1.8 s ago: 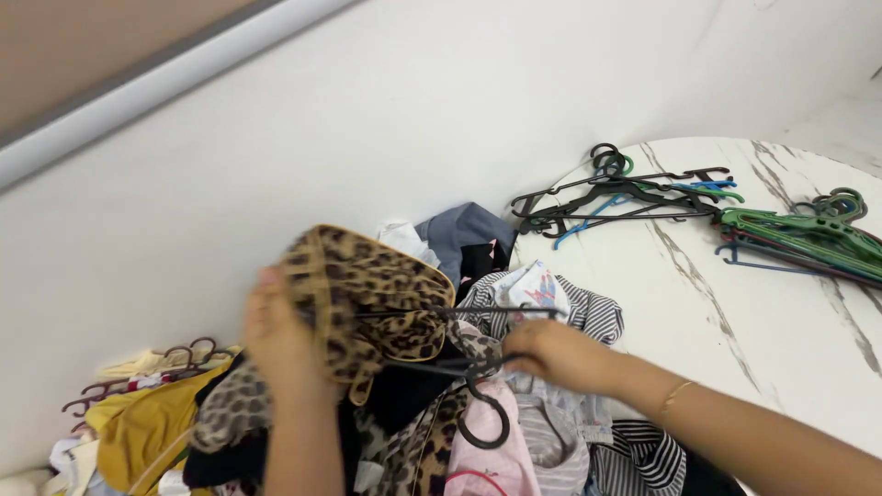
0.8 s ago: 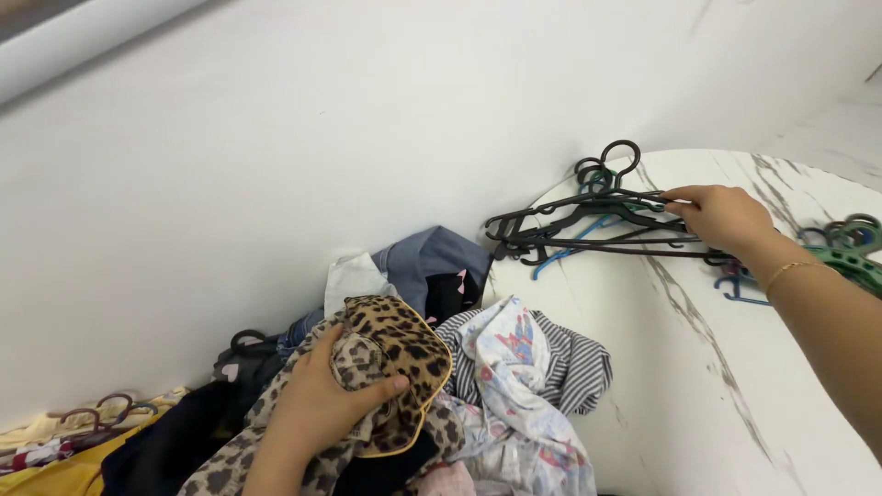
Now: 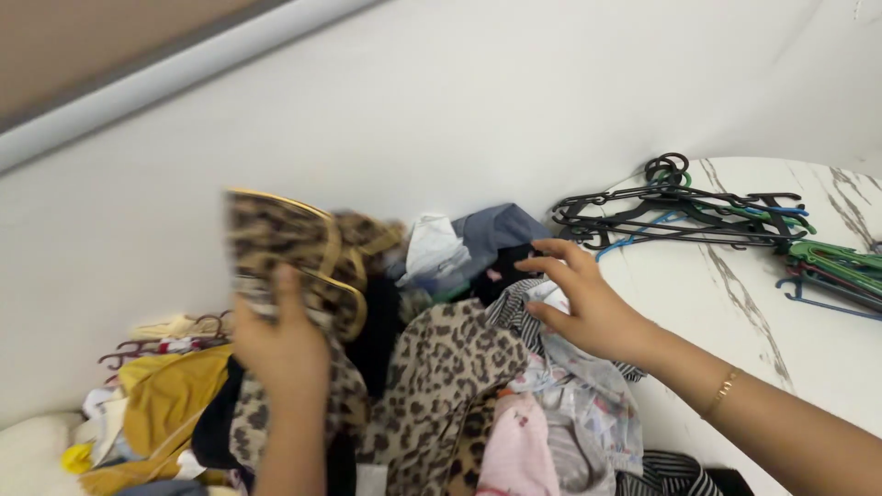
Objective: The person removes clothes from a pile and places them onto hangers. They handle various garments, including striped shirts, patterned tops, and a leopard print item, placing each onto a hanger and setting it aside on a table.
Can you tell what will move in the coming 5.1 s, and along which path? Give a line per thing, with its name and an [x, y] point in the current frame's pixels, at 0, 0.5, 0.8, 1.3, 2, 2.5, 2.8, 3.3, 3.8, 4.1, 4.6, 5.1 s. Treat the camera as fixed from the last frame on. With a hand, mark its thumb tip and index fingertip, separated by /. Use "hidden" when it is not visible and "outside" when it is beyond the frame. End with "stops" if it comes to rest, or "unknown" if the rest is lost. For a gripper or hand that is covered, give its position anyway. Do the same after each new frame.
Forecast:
leopard print shirt: [331, 296] [276, 249] [341, 319] [329, 303] [284, 349] stops
plain black garment: [369, 338] [255, 386] [293, 419] [335, 424] [319, 461] [247, 434] [247, 451] [334, 465] [358, 441] [387, 411] [449, 399] [449, 399]
thick black hanger: hidden hidden hidden hidden [292, 408] [384, 298] [465, 262] [817, 31] [675, 358] [694, 326] [714, 206] [690, 208]
left hand: [289, 261]/[274, 264] outside [155, 395]/[191, 373] [147, 449]/[69, 429] [235, 415]/[239, 401] [142, 378]/[118, 334] [34, 419]/[62, 415] [496, 338]/[482, 291] [484, 334]/[490, 265] [531, 325]/[518, 307] [470, 340]/[465, 297] [422, 299]/[411, 288]
right hand: [529, 308]/[517, 267] [473, 322]/[495, 221] [464, 377]/[454, 319] [443, 207]/[420, 216] [393, 358]/[391, 331] [470, 256]/[463, 256] [540, 223]/[528, 229] [722, 137]/[680, 132] [753, 415]/[711, 379] [765, 363]/[750, 309] [762, 237]/[766, 214] [649, 244]/[643, 228]

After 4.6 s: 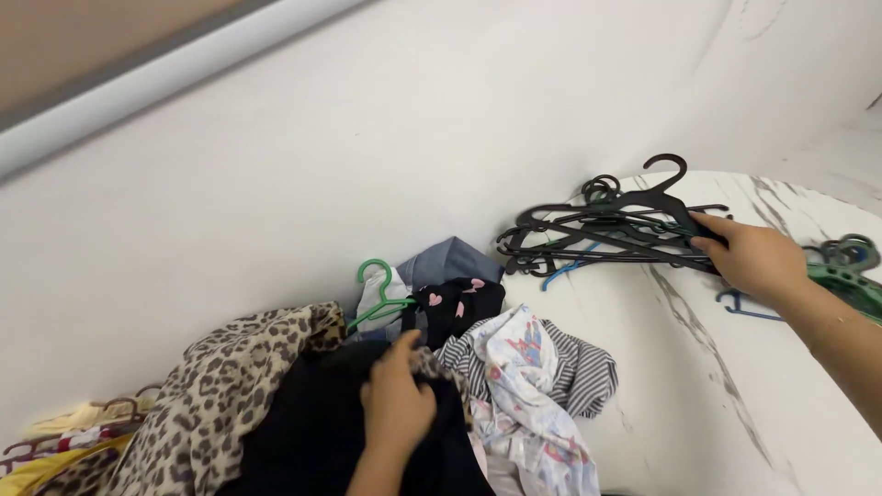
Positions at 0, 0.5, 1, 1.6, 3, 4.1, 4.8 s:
thick black hanger: [648, 220] [628, 225] stops
green hanger: [382, 304] [382, 304] [389, 353] [606, 271] [613, 224] [634, 253] [634, 253]
black garment with pink hearts: [455, 303] [455, 303] [455, 303] [587, 357] [560, 338] [677, 420] hidden
white printed garment: [531, 379] [531, 379] [531, 379] [531, 379] [531, 379] [531, 379] outside
thin-striped shirt: [582, 369] [582, 369] [582, 369] [582, 369] [582, 369] [582, 369] outside
blue denim shorts: [441, 266] [441, 266] [441, 266] [441, 266] [441, 266] [441, 266] [407, 344]
yellow hanger: hidden hidden [363, 393] [363, 393] [363, 393] hidden [338, 394]
left hand: [424, 387]/[415, 339] [365, 351]/[352, 340] [391, 464]/[390, 447] [400, 407]/[362, 342] [567, 416]/[532, 337] [355, 379]/[346, 377] [347, 431]/[324, 404]
right hand: [697, 243]/[698, 220] [595, 260]/[587, 244] [429, 349]/[420, 329] [678, 288]/[672, 280] [630, 201]/[626, 198] [746, 441]/[752, 367] [670, 485]/[646, 442]

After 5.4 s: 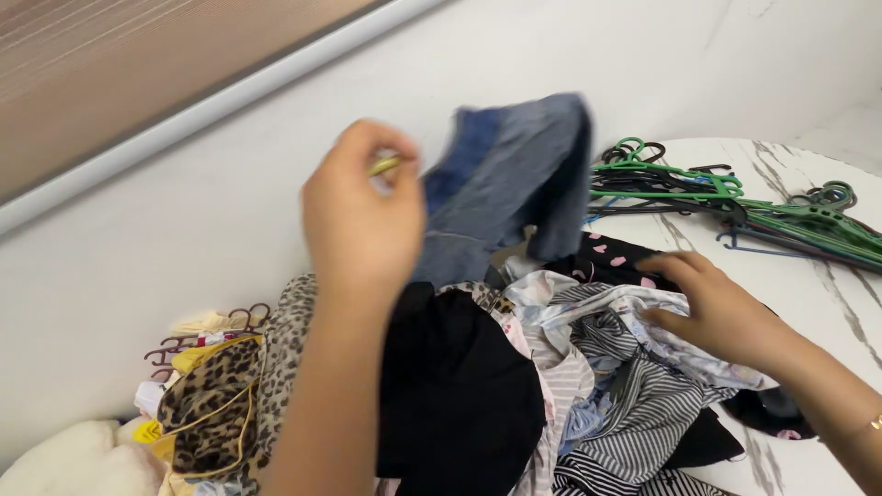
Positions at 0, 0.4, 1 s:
blue denim shorts: [503, 179] [534, 283] [542, 289]
yellow hanger: [386, 165] [575, 328] [551, 330]
left hand: [403, 164]/[401, 157] [604, 362]/[607, 326] [453, 300]/[434, 286]
right hand: [640, 316]/[639, 266] [581, 366]/[580, 334] [561, 375]/[568, 369]

